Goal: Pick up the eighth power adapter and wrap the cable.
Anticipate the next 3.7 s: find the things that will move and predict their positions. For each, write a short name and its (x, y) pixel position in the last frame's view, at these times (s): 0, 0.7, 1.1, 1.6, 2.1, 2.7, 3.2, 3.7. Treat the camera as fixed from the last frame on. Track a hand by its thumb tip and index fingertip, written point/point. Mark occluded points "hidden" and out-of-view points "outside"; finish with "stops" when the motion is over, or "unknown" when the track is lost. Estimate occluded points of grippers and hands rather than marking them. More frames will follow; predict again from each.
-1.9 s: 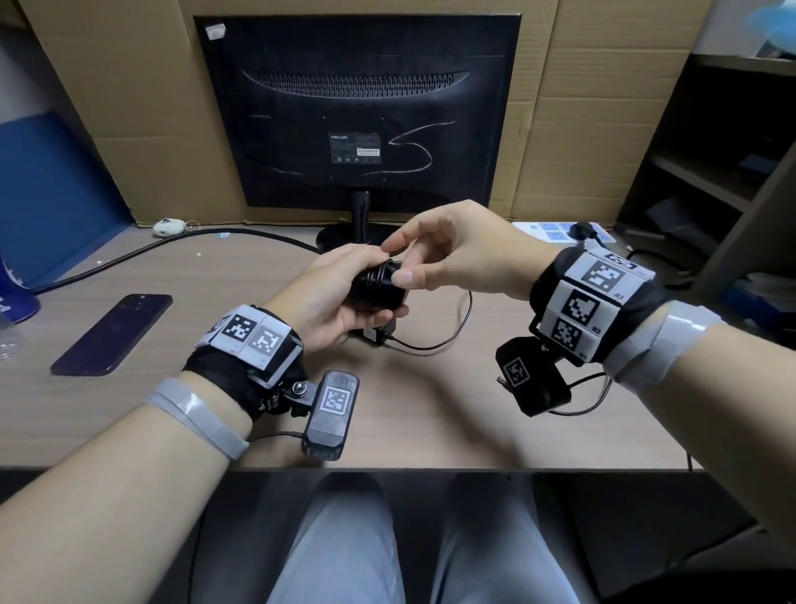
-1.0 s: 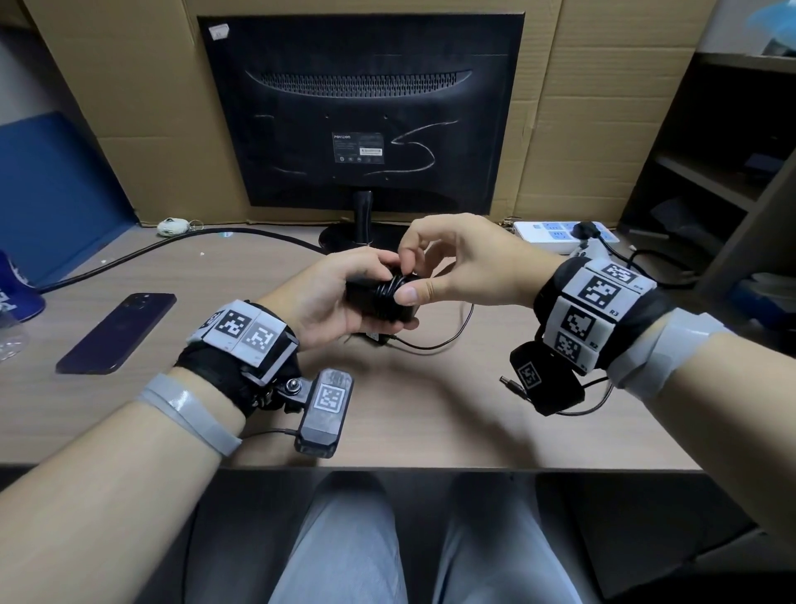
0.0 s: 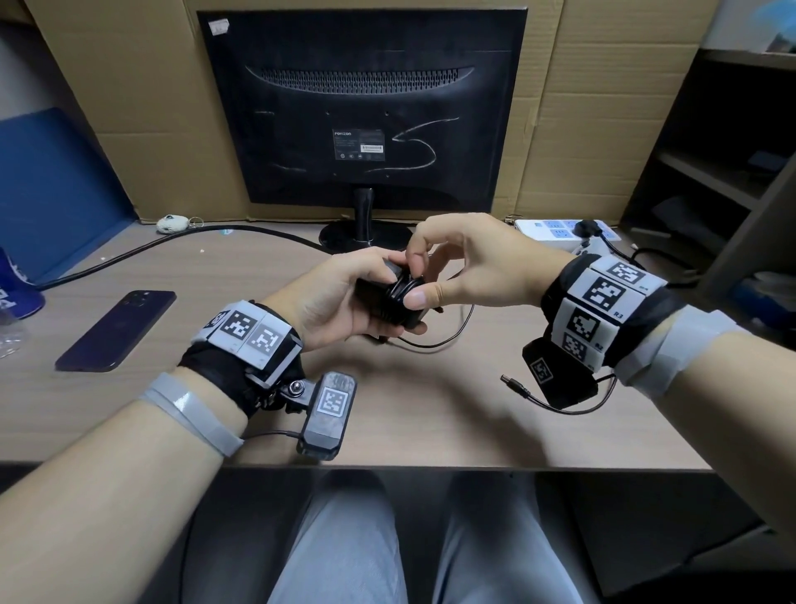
black power adapter with cable (eighth): (391, 296) (393, 297) (394, 296) (394, 278) (421, 283) (480, 277) (535, 284) (757, 354)
left hand: (398, 283)/(424, 274) (403, 270)/(424, 274) (404, 280)/(417, 270) (413, 290)/(402, 258) (437, 311)/(419, 271) (500, 304)/(471, 268) (561, 299)/(536, 269) (787, 356)/(753, 325)
right hand: (403, 300)/(423, 275) (407, 300)/(421, 269) (402, 288)/(410, 257) (408, 265)/(409, 265) (434, 279)/(432, 282) (484, 260)/(488, 268) (544, 263)/(542, 276) (755, 302)/(767, 339)

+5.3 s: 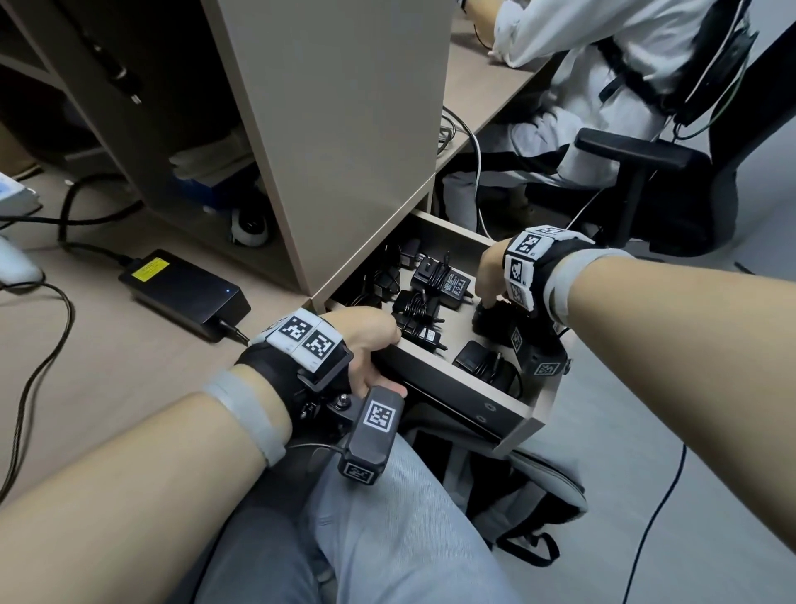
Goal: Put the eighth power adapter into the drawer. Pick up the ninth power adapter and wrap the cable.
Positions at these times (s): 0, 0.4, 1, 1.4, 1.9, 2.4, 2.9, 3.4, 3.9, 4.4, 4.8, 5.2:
black power adapter with cable (eighth): (494, 324) (499, 339) (494, 342) (494, 342) (494, 342) hidden hidden hidden hidden hidden hidden hidden
left hand: (394, 339)/(384, 362) (395, 338)/(387, 365) (397, 342)/(397, 372) (397, 341)/(397, 368) (370, 309)/(374, 338) outside outside outside unknown
right hand: (493, 300)/(496, 299) (493, 327)/(499, 326) (482, 328)/(473, 329) (457, 354)/(460, 357) (404, 294)/(422, 296) outside outside outside unknown

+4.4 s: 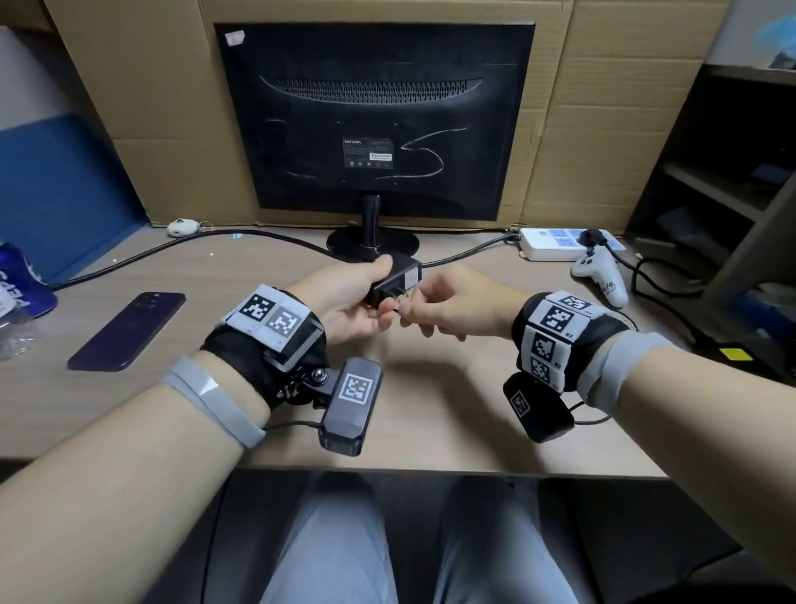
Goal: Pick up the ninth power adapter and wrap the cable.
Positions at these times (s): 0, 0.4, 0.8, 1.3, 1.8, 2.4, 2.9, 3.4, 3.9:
black power adapter with cable (ninth): (394, 281) (379, 290) (429, 300) (402, 269) (427, 304) (406, 273) (415, 297) (448, 304) (396, 277)
left hand: (391, 259)/(401, 281) (388, 273)/(391, 278) (413, 278)/(435, 272) (391, 268)/(399, 272) (411, 302)/(435, 282) (391, 274)/(400, 258) (400, 289)/(419, 274) (429, 309)/(448, 275) (380, 277)/(396, 252)
right hand: (402, 309)/(412, 326) (395, 308)/(419, 314) (427, 257)/(445, 270) (432, 299)/(443, 319) (431, 265)/(453, 273) (426, 294)/(440, 307) (436, 302)/(456, 312) (457, 272)/(464, 289) (431, 298)/(442, 322)

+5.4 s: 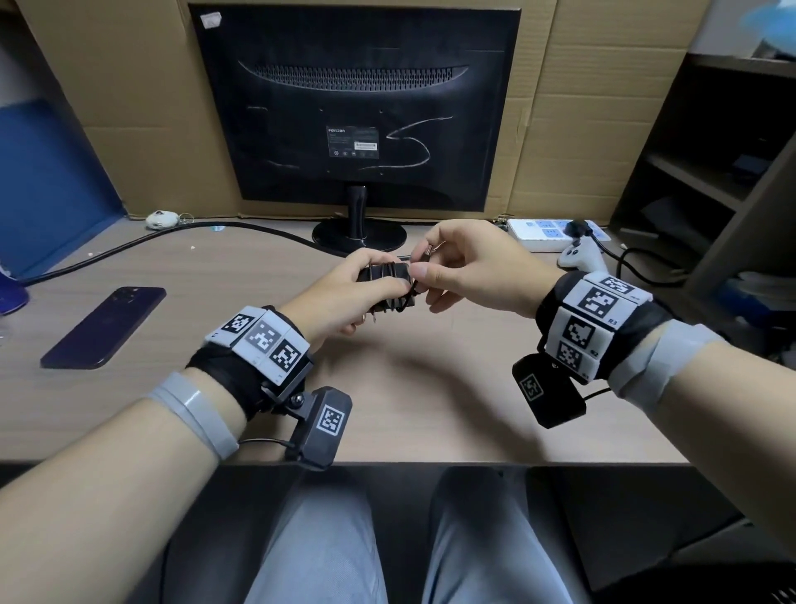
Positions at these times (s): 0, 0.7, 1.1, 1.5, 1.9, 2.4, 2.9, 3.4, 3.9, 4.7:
black power adapter with cable (ninth): (387, 283) (390, 277) (401, 290) (392, 287) (386, 295) (385, 291) (395, 295) (405, 300) (405, 294) (393, 297)
left hand: (411, 278)/(403, 261) (421, 310)/(411, 261) (424, 324)/(418, 273) (407, 295)/(406, 269) (387, 276)/(401, 274) (391, 275)/(394, 274) (398, 283)/(409, 281) (413, 316)/(424, 276) (427, 331)/(417, 284) (411, 301)/(400, 283)
right hand: (414, 270)/(420, 270) (420, 264)/(433, 249) (420, 278)/(431, 272) (423, 295)/(422, 289) (412, 300)/(412, 287) (410, 293)/(412, 283) (402, 312)/(412, 275) (410, 309)/(431, 279) (413, 302)/(434, 279) (421, 294)/(425, 292)

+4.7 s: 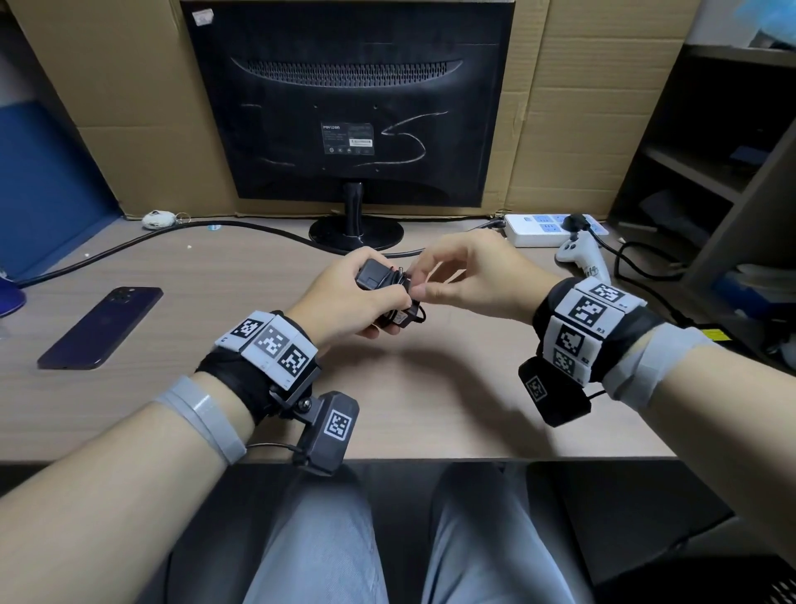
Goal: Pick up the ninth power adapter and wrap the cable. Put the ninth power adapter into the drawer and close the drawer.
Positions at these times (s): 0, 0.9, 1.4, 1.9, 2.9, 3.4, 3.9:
black power adapter with cable (ninth): (388, 294) (390, 296) (393, 297) (410, 303) (572, 308) outside outside
left hand: (406, 298)/(395, 279) (406, 299)/(402, 280) (407, 299)/(403, 282) (427, 306)/(410, 293) (589, 293)/(555, 295) outside/(794, 424) outside
right hand: (416, 291)/(420, 289) (423, 284)/(403, 273) (422, 287)/(418, 280) (413, 280)/(425, 284) (573, 264)/(587, 278) (793, 394)/(763, 373) outside

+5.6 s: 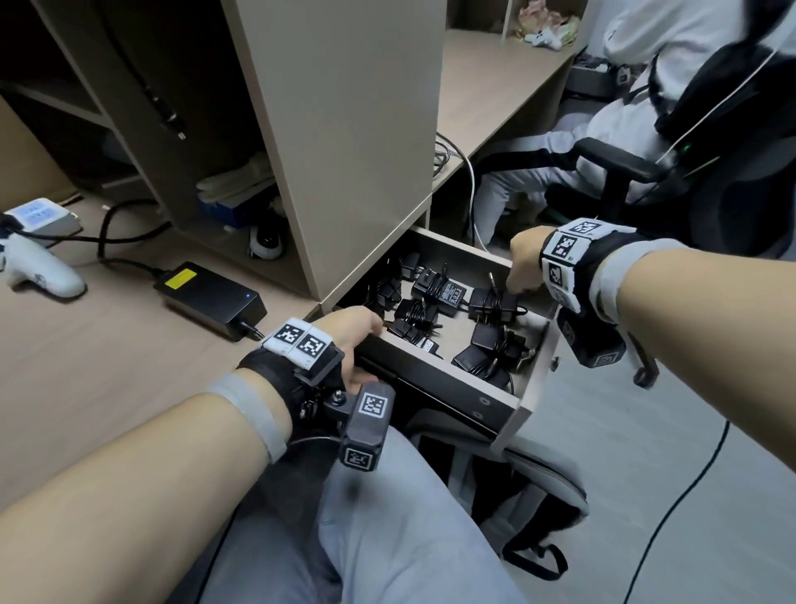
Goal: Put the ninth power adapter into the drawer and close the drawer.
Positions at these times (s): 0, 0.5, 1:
light wooden drawer: (450, 326) (441, 326) (386, 295)
left hand: (385, 337)/(385, 344) (341, 357)/(347, 341) (347, 362)/(352, 347)
right hand: (521, 292)/(533, 287) (504, 283)/(534, 297) (404, 299)/(402, 305)

